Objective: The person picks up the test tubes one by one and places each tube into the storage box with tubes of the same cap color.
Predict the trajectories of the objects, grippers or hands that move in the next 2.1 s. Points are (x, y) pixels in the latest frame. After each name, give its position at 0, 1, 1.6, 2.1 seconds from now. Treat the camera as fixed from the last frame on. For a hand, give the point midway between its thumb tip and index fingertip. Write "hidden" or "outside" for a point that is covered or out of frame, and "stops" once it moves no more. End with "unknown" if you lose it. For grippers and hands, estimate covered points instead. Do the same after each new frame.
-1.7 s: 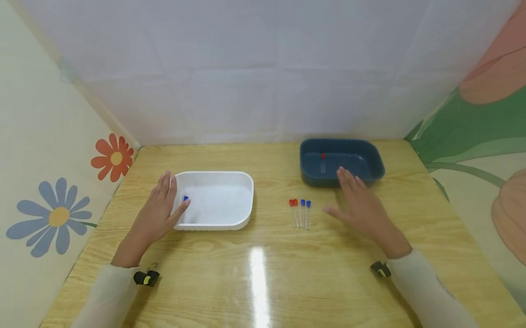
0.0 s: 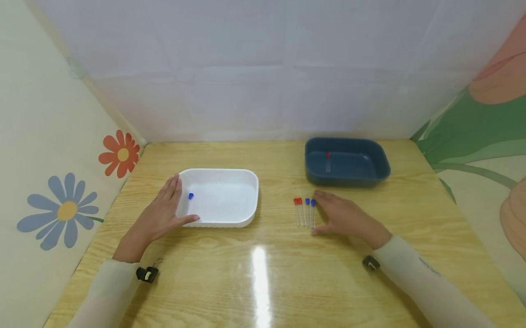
blue-capped test tube: (313, 213) (314, 213) (311, 209) (306, 206)
right hand: (305, 213) (304, 211) (302, 209) (296, 206)

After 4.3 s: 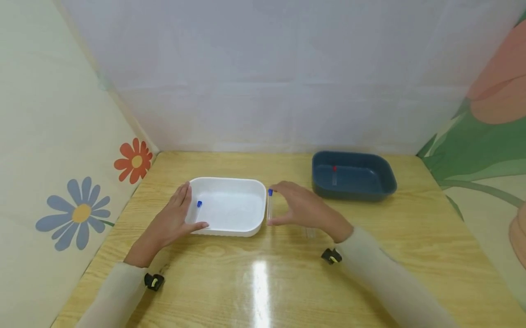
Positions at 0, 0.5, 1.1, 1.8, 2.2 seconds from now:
blue-capped test tube: (270, 205) (262, 204) (252, 205) (244, 204) (239, 203)
right hand: (259, 206) (252, 205) (243, 206) (234, 204) (230, 204)

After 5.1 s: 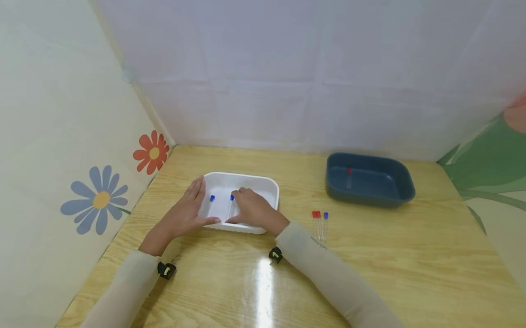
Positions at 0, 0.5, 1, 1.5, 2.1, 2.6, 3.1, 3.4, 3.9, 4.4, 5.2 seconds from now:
right hand: (220, 209) (219, 212) (218, 212) (220, 214) (219, 214) (221, 209) (223, 204) (225, 204) (235, 204) (244, 208) (267, 214)

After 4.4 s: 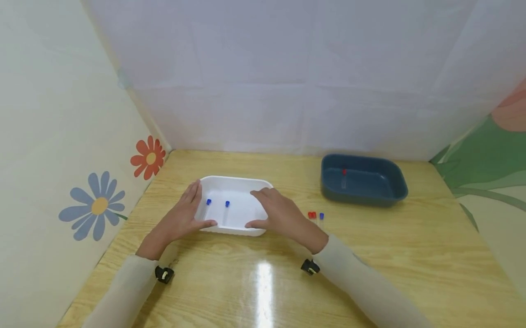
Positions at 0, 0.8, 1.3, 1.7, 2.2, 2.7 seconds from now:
right hand: (240, 210) (262, 215) (273, 221) (282, 225) (295, 230) (308, 231)

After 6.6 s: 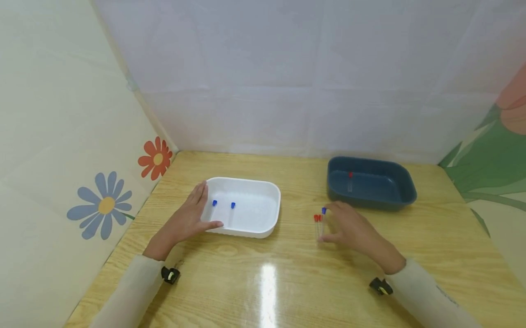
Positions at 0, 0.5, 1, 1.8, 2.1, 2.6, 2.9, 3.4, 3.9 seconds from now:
blue-capped test tube: (322, 224) (314, 221) (309, 217) (298, 213) (291, 210) (283, 210) (276, 210) (266, 208) (258, 209)
right hand: (314, 222) (306, 219) (300, 216) (288, 213) (282, 211) (273, 210) (266, 209) (256, 208) (249, 208)

